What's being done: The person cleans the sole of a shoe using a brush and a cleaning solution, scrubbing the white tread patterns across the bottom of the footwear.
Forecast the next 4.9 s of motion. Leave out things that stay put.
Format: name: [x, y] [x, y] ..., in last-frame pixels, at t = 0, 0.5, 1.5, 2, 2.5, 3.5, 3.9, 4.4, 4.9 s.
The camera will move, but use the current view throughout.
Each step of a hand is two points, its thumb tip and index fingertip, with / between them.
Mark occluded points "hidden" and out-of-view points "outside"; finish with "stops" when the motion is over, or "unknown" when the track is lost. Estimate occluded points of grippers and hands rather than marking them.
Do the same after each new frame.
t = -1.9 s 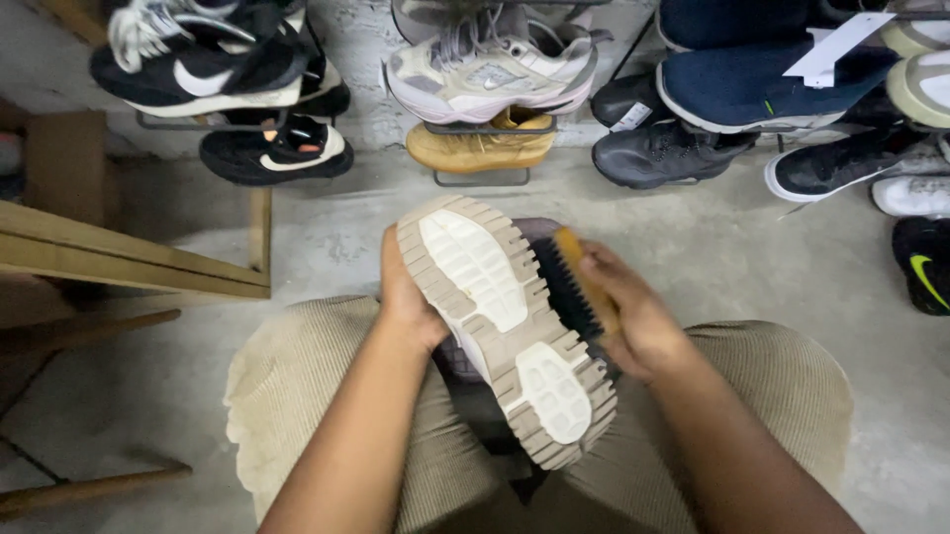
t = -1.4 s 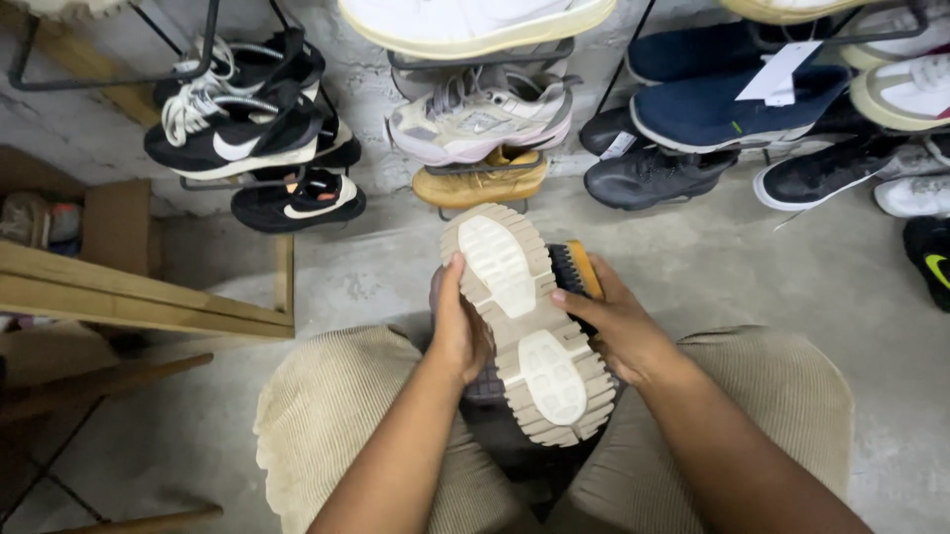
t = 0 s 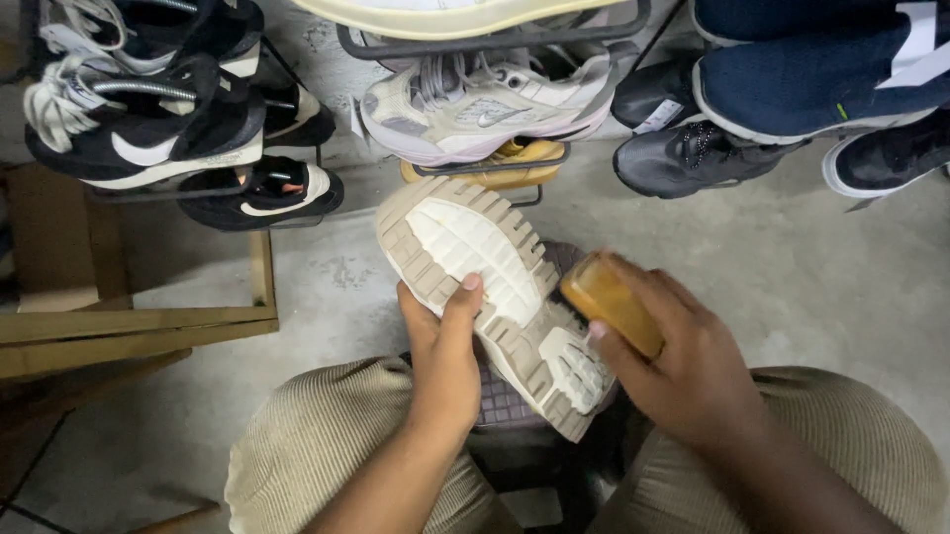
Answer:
sneaker with beige and white sole: [497, 301] [496, 301] [500, 301] [486, 296] [472, 289] [480, 290] [484, 289] [494, 297] [499, 305]
wooden scrub brush with black bristles: [610, 306] [603, 304] [609, 292] [571, 331] [562, 342] [561, 337] [577, 314] [587, 305] [607, 296]
left hand: [471, 279]/[439, 250] [469, 279]/[438, 249] [478, 279]/[446, 249] [481, 274]/[444, 255] [490, 273]/[440, 265] [500, 278]/[447, 264] [499, 278]/[445, 260] [498, 280]/[450, 257] [471, 277]/[450, 244]
right hand: [599, 331]/[603, 254] [591, 325]/[595, 252] [595, 313]/[605, 242] [562, 353]/[562, 271] [554, 364]/[551, 281] [554, 358]/[550, 278] [560, 346]/[561, 267] [573, 331]/[579, 255] [594, 314]/[610, 242]

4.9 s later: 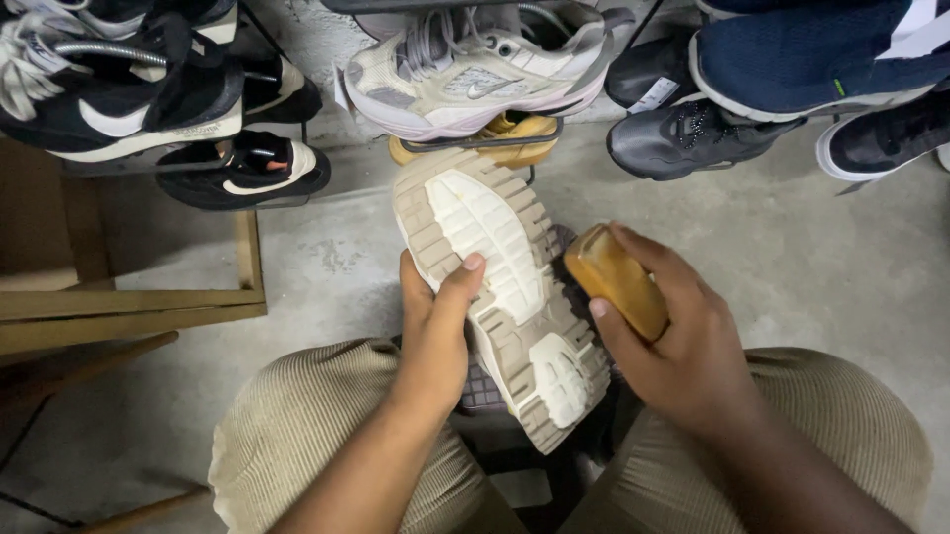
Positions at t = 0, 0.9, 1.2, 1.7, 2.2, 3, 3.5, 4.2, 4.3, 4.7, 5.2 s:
sneaker with beige and white sole: [502, 292] [493, 285] [485, 282] [481, 281] [472, 279] stops
wooden scrub brush with black bristles: [615, 283] [588, 300] [587, 299] [583, 308] [565, 329] [550, 327] [574, 312] [599, 289] [602, 287] [600, 291] [597, 301]
left hand: [473, 263]/[451, 229] [479, 258]/[449, 235] [469, 255]/[438, 230] [466, 253]/[434, 230] [464, 252]/[430, 229] [452, 246]/[420, 223] [450, 252]/[423, 219] [445, 249]/[415, 204] [443, 249]/[412, 204] [446, 250]/[417, 212] [447, 249]/[419, 210]
right hand: [600, 302]/[619, 227] [573, 329]/[582, 247] [571, 332]/[582, 245] [568, 335]/[576, 257] [553, 353]/[553, 269] [552, 368]/[521, 319] [563, 342]/[547, 288] [589, 316]/[582, 254] [587, 318]/[585, 260] [588, 318]/[581, 249] [584, 328]/[576, 262]

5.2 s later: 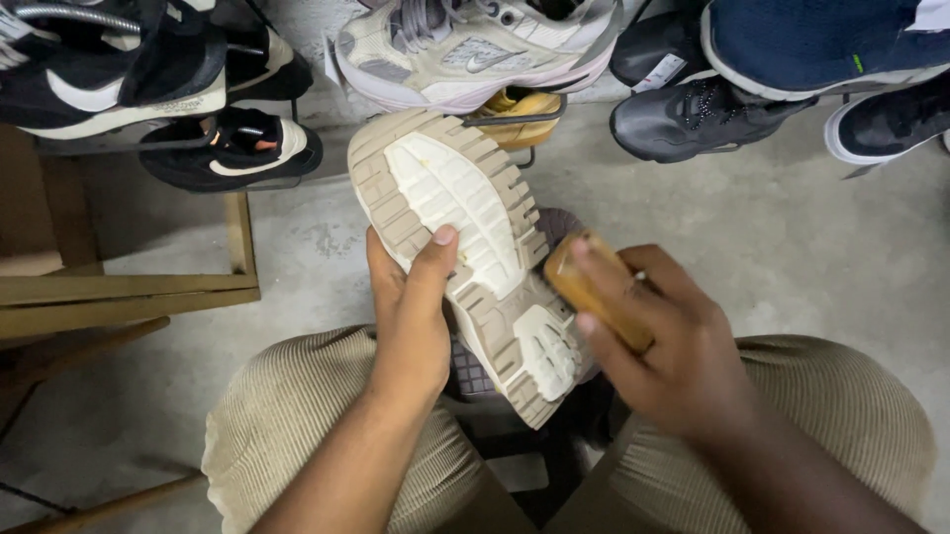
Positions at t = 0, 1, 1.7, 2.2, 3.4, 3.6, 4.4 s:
sneaker with beige and white sole: [471, 264] [460, 257] [465, 257] [459, 251] [454, 242] [447, 239] [442, 246]
wooden scrub brush with black bristles: [600, 289] [560, 328] [564, 304] [572, 305] [592, 298] [586, 311] [606, 287]
left hand: [444, 235]/[414, 193] [452, 229]/[418, 207] [476, 234]/[422, 225] [467, 230]/[414, 219] [457, 254]/[388, 179] [452, 250]/[384, 169] [383, 217]/[369, 163]
right hand: [586, 317]/[578, 249] [554, 361]/[536, 291] [554, 330]/[539, 265] [564, 337]/[542, 272] [580, 327]/[564, 261] [577, 344]/[559, 275] [594, 314]/[584, 246]

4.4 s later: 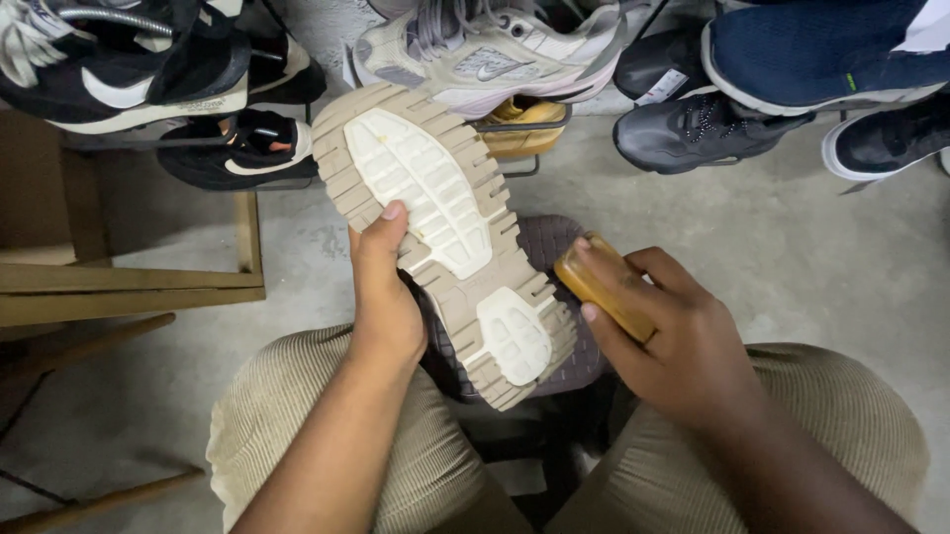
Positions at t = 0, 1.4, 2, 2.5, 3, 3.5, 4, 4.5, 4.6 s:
sneaker with beige and white sole: [448, 245] [451, 236] [446, 235] [439, 225] [434, 224] [435, 223] [434, 224] [440, 229] [444, 232]
wooden scrub brush with black bristles: [606, 288] [553, 328] [565, 294] [555, 305] [554, 322] [556, 329] [558, 325] [560, 315] [570, 294]
left hand: [393, 214]/[381, 163] [442, 213]/[407, 178] [433, 204]/[402, 182] [433, 198]/[393, 189] [428, 197]/[387, 185] [416, 199]/[384, 185] [412, 201]/[382, 182] [419, 207]/[390, 178] [425, 210]/[392, 179]
right hand: [593, 314]/[585, 247] [545, 348]/[526, 294] [559, 317]/[547, 258] [547, 331]/[529, 275] [543, 350]/[525, 290] [548, 357]/[527, 302] [552, 350]/[532, 293] [555, 336]/[539, 278] [563, 317]/[553, 255]

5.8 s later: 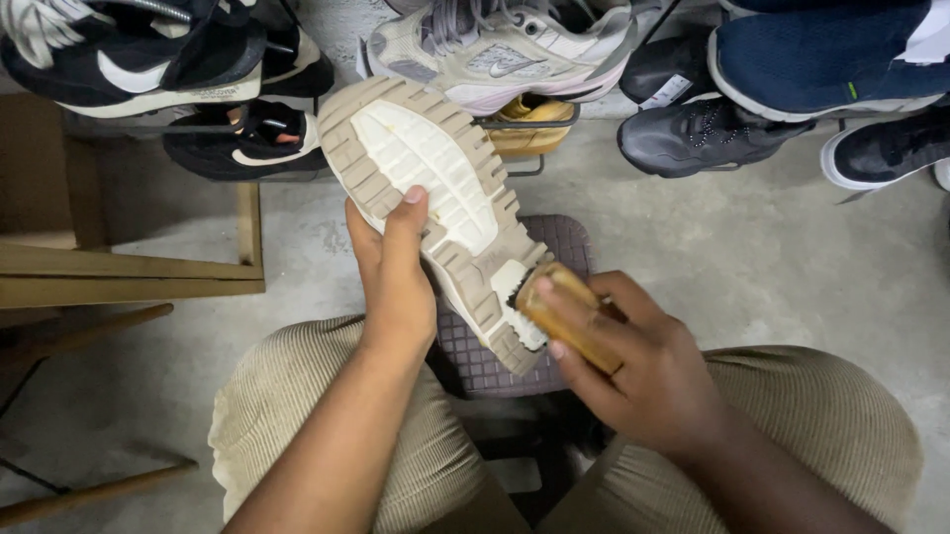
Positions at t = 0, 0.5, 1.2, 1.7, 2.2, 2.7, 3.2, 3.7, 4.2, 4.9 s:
sneaker with beige and white sole: [442, 223] [442, 226] [442, 222] [485, 242] [505, 246] [510, 251] [515, 251] [509, 243] [498, 245] [490, 235]
wooden scrub brush with black bristles: [568, 317] [596, 299] [567, 316] [619, 264] [544, 320] [587, 257] [578, 269] [539, 324] [581, 253] [584, 250]
left hand: [413, 199]/[392, 165] [407, 194]/[388, 160] [427, 196]/[393, 173] [464, 208]/[436, 180] [511, 231]/[473, 198] [511, 226]/[471, 199] [519, 232]/[475, 201] [523, 226]/[468, 198] [491, 214]/[454, 193] [484, 210]/[438, 187]
right hand: [565, 339]/[550, 276] [588, 317]/[582, 253] [553, 344]/[539, 284] [601, 294]/[635, 215] [557, 318]/[534, 304] [610, 270]/[597, 226] [616, 282]/[576, 236] [588, 322]/[521, 318] [628, 269]/[590, 224] [628, 268]/[585, 221]

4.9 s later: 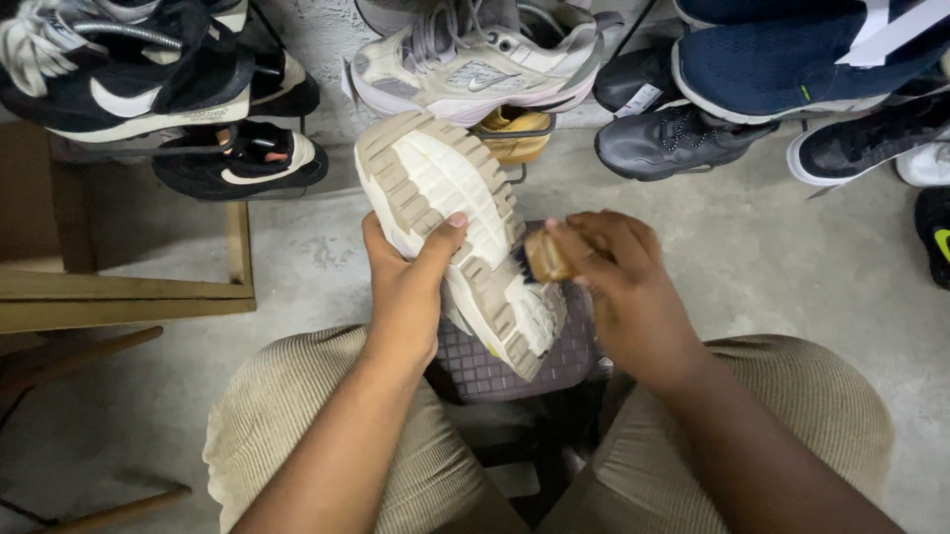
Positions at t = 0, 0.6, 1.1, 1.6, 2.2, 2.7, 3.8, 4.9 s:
wooden scrub brush with black bristles: [555, 254] [521, 304] [533, 290] [525, 287] [513, 300] [547, 267] [550, 280] [510, 320]
left hand: [455, 219]/[412, 199] [475, 225]/[423, 198] [467, 221]/[419, 201] [467, 222]/[422, 198] [496, 222]/[436, 207] [483, 218]/[428, 203] [446, 194]/[406, 190] [459, 206]/[412, 197]
right hand: [599, 270]/[554, 226] [563, 313]/[501, 296] [540, 302]/[526, 283] [568, 287]/[510, 271] [504, 353]/[505, 266] [521, 291]/[539, 240] [521, 315]/[536, 256] [474, 383]/[477, 321]

